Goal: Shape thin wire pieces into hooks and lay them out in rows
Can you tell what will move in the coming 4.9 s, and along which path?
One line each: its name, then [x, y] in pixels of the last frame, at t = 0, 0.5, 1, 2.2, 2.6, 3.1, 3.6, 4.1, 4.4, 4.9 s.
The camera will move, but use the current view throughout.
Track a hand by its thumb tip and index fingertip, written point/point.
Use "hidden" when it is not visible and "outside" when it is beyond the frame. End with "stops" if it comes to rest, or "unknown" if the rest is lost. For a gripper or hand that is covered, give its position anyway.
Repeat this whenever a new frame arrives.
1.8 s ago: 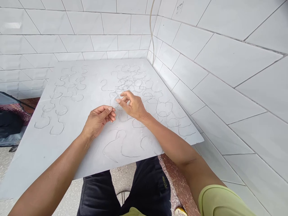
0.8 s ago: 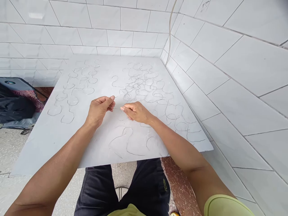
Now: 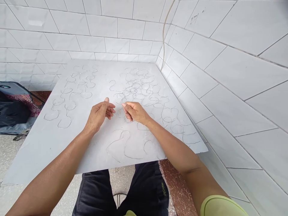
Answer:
left hand: [110, 99]/[115, 108] [113, 102]/[114, 107] [115, 107]/[114, 113] [111, 104]/[112, 105] [117, 108]/[117, 111] [119, 110]/[118, 113] [120, 112]/[122, 113] [116, 115]/[121, 113] stops
right hand: [122, 104]/[127, 113] [119, 108]/[126, 117] [119, 110]/[127, 117] [123, 105]/[123, 115] [123, 104]/[124, 111] [124, 104]/[127, 112] [124, 106]/[129, 112] [127, 110]/[123, 113] [126, 110]/[124, 115] [125, 110]/[121, 114]

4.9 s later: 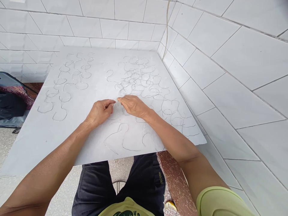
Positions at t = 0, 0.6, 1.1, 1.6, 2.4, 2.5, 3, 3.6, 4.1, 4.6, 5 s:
thin wire piece: [117, 101] [117, 99] [117, 104] [120, 98] [80, 90] [80, 94] [81, 87] stops
thin wire piece: [123, 142] [123, 142] [123, 142] [123, 142] [123, 142] [123, 142] [123, 142] [123, 142] [127, 135] [126, 104] [116, 100]
left hand: [113, 107]/[118, 105] [110, 101]/[114, 100] [106, 91]/[111, 98] [103, 92]/[107, 101] [110, 107]/[111, 106] [110, 107]/[111, 107] [110, 106]/[111, 106] [111, 105]/[111, 106] [110, 106]/[110, 108] [106, 98]/[109, 103] [113, 101]/[116, 102]
right hand: [123, 102]/[119, 106] [120, 98]/[122, 102] [117, 99]/[121, 108] [121, 91]/[123, 99] [80, 93]/[81, 95] [80, 96]/[80, 96] [92, 90]/[96, 93] [148, 131]/[151, 138] [131, 126]/[133, 129] [133, 90]/[137, 92] [122, 86]/[126, 89]

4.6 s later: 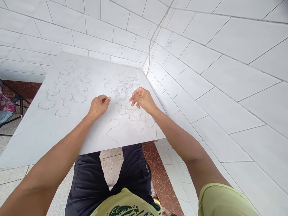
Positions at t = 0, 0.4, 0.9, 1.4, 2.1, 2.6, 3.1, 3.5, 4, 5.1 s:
thin wire piece: [126, 103] [119, 101] [120, 101] [117, 99] [121, 102] [120, 102] [116, 99] [116, 101] [119, 102] [119, 101]
left hand: [110, 99]/[110, 103] [117, 100]/[118, 102] [116, 100]/[117, 102] [115, 96]/[115, 100] [118, 99]/[120, 104] [118, 99]/[120, 104] [116, 99]/[118, 95] [121, 100]/[121, 102] [116, 103]/[116, 106] [115, 101]/[116, 103]
right hand: [132, 94]/[135, 96] [124, 91]/[126, 93] [125, 94]/[126, 97] [123, 100]/[125, 106] [122, 103]/[126, 107] [122, 103]/[126, 108] [124, 101]/[128, 105] [121, 105]/[126, 108] [128, 102]/[124, 98] [131, 93]/[126, 100]

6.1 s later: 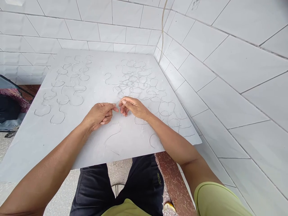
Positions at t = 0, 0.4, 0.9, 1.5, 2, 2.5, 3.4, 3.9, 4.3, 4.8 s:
thin wire piece: [117, 106] [117, 107] [118, 106] [118, 106] [119, 107] [119, 106] [120, 101] stops
left hand: [116, 104]/[116, 111] [118, 112]/[115, 115] [118, 112]/[116, 115] [120, 109]/[116, 114] [121, 109]/[117, 114] [119, 108]/[115, 114] [118, 106]/[114, 112] [118, 107]/[115, 114] [120, 109]/[117, 115] [121, 109]/[118, 115]
right hand: [123, 101]/[120, 107] [121, 104]/[117, 109] [121, 105]/[119, 106] [123, 106]/[118, 107] [126, 105]/[121, 106] [127, 103]/[122, 105] [127, 101]/[127, 105] [127, 100]/[134, 107] [125, 100]/[135, 107] [125, 99]/[130, 107]

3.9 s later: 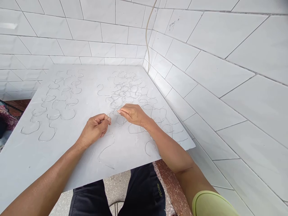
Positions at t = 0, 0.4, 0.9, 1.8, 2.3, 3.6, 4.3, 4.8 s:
left hand: [111, 119]/[109, 126] [113, 121]/[110, 127] [114, 120]/[111, 127] [115, 119]/[112, 125] [110, 113]/[112, 115] [109, 116]/[111, 115] [104, 111]/[107, 114] [100, 113]/[105, 115]
right hand: [119, 111]/[127, 117] [118, 111]/[128, 117] [118, 110]/[123, 118] [118, 107]/[115, 106] [111, 118]/[113, 124] [118, 114]/[112, 113] [118, 111]/[118, 113] [116, 104]/[116, 107]

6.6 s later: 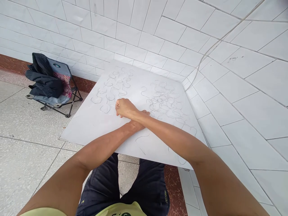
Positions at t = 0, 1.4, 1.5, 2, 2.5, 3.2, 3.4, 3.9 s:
thin wire piece: [112, 114] [94, 110] stops
thin wire piece: [137, 139] [137, 139] [137, 139] [138, 135] [158, 110] [158, 111] [158, 109] [155, 112]
left hand: [149, 121]/[147, 122] [149, 111]/[148, 114] [147, 110]/[146, 114] [146, 111]/[144, 115] [152, 107]/[153, 106] [158, 107]/[156, 111] [157, 106]/[156, 110] [155, 109]/[154, 111]
right hand: [119, 111]/[117, 111] [154, 115]/[153, 118] [159, 124]/[159, 127] [150, 130]/[151, 131] [164, 112]/[165, 113] [160, 109]/[160, 108] [159, 108]/[158, 107] [158, 112]/[157, 109]

